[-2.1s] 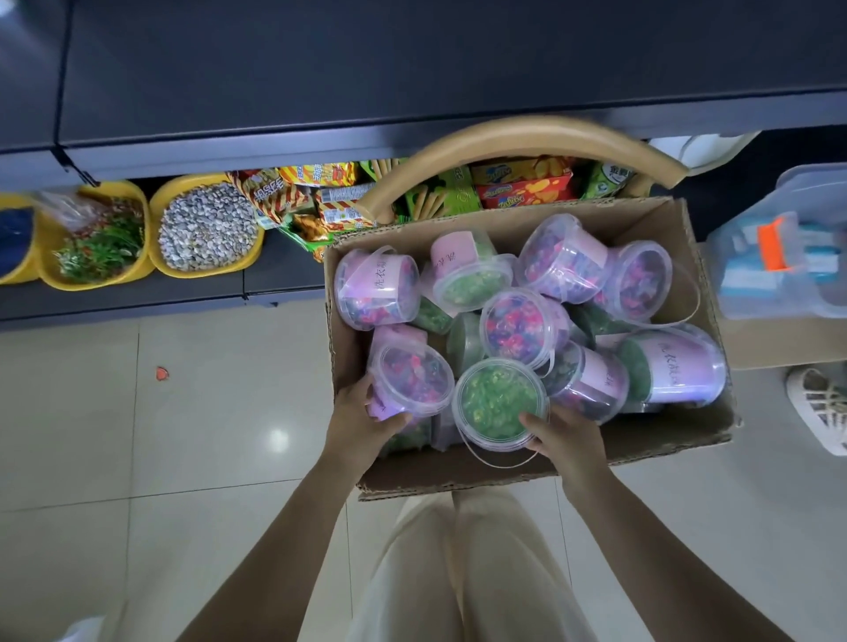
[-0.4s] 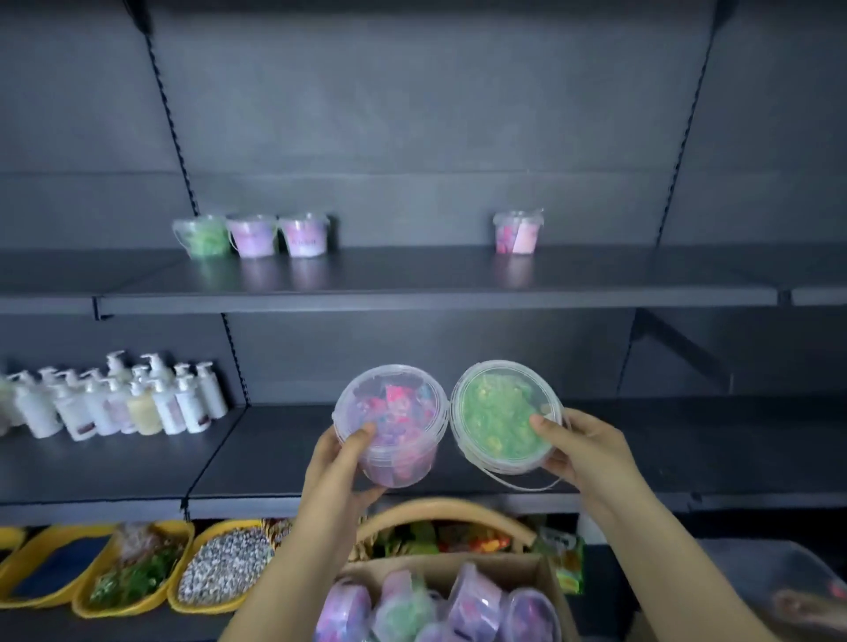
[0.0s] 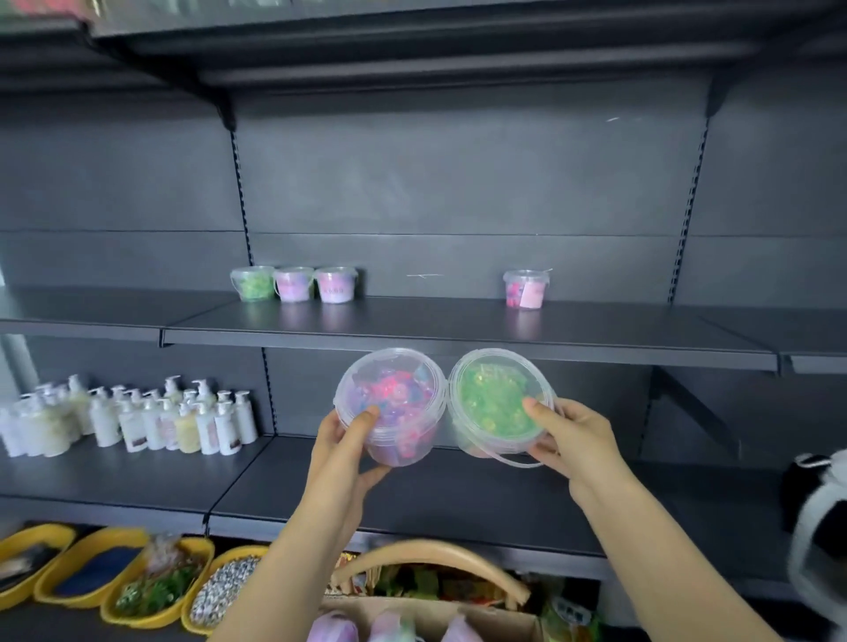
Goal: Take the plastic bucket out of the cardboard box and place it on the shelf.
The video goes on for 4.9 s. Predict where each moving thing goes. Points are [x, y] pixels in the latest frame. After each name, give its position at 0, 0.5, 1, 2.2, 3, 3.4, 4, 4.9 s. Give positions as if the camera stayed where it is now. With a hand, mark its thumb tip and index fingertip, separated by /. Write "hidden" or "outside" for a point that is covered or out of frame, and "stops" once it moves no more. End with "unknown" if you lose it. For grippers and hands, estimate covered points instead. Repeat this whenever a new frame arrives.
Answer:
clear bucket of pink and blue pods: [392, 405] [373, 345] [316, 285] [316, 273] [444, 272] [554, 284] [587, 292] [580, 281]
clear bucket of green pods: [500, 402] [466, 350] [396, 297] [378, 286] stops
left hand: [373, 408]/[366, 396] [361, 351]/[359, 347] [306, 286]/[303, 289] [308, 269]/[301, 271] [437, 264]/[441, 272] [542, 271]/[544, 279] [577, 281]/[568, 298] [557, 299]/[550, 304]
right hand: [526, 399]/[530, 402] [485, 343]/[490, 347] [404, 288]/[409, 293] [383, 270]/[392, 282] [461, 277]/[464, 269] [566, 281]/[568, 278] [594, 285]/[596, 288] [579, 296]/[584, 295]

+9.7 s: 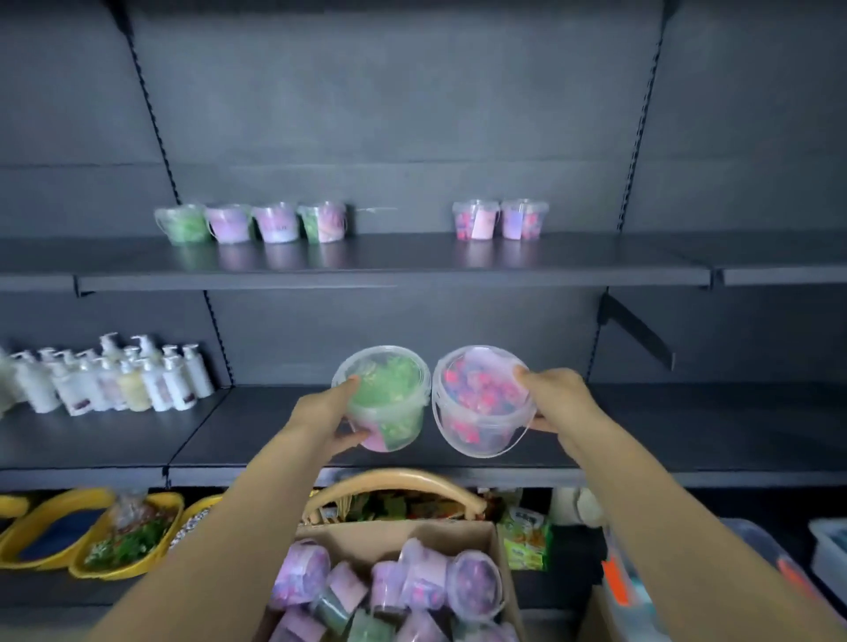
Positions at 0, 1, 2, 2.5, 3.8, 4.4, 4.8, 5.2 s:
clear bucket of pink and blue pods: [483, 398] [432, 218] [421, 216] [420, 217] [427, 217] stops
clear bucket of green pods: [384, 396] [366, 207] [370, 221] stops
left hand: [362, 378]/[355, 391] [352, 189]/[342, 205] [361, 204]/[356, 218] [404, 202]/[401, 209] [424, 218]/[409, 214] [379, 206]/[377, 194] [342, 253]/[337, 240] [299, 427]/[296, 406]
right hand: [514, 368]/[514, 385] [454, 202]/[460, 211] [443, 206]/[443, 209] [441, 205]/[443, 208] [440, 213]/[445, 226] [459, 207]/[467, 199] [468, 245]/[478, 234] [442, 433]/[451, 403]

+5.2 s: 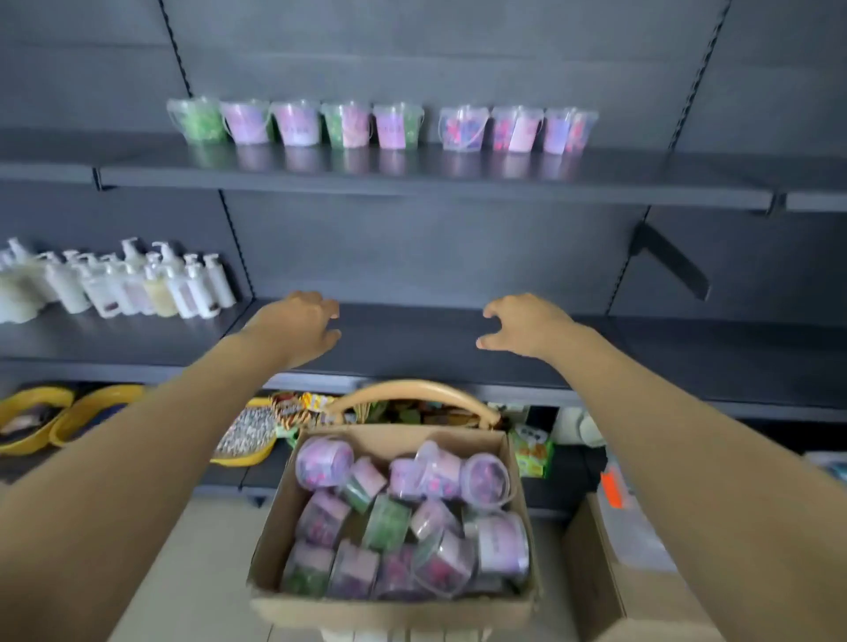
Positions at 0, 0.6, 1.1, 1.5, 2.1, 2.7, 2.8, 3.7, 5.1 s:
clear pod bucket with pink label: [445, 563] [445, 563] [436, 557] [440, 565] [440, 575] [436, 563] [437, 563] [441, 578] [427, 531]
left hand: [336, 326]/[332, 308] [329, 468]/[328, 464] [346, 513]/[347, 520] [385, 518]/[375, 502] [377, 517]/[371, 508] [369, 506]/[379, 491] [373, 513]/[377, 496] [393, 515]/[360, 519] [375, 473]/[368, 492]
right hand: [477, 339]/[485, 314] [428, 498]/[438, 501] [432, 540]/[450, 543] [431, 539]/[457, 549] [436, 551]/[455, 556] [418, 547]/[429, 543] [417, 542]/[430, 538] [437, 542]/[452, 575] [410, 503]/[438, 524]

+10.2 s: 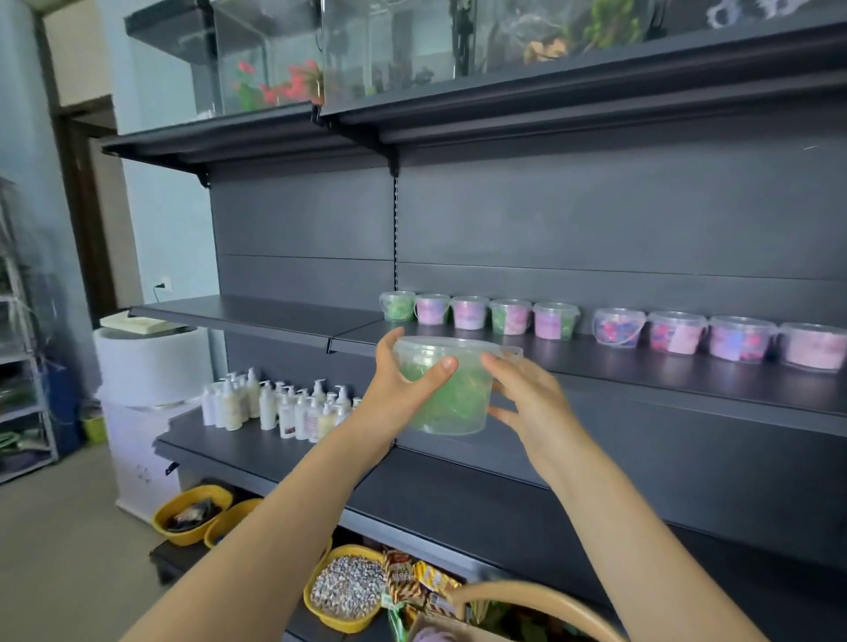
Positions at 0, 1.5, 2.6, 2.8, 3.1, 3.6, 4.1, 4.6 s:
clear bucket of green pods: [447, 385] [379, 311] [376, 310] [376, 310] [376, 310] [376, 310] hidden hidden
left hand: [460, 360]/[412, 318] [374, 301]/[376, 291] [356, 316]/[362, 304] [343, 322]/[341, 320] [327, 331]/[327, 325] [367, 425]/[373, 412] [473, 579]/[474, 562] outside
right hand: [480, 355]/[473, 356] [386, 302]/[405, 304] [386, 326]/[403, 317] [392, 340]/[411, 331] [391, 359]/[416, 343] [460, 467]/[497, 443] outside outside

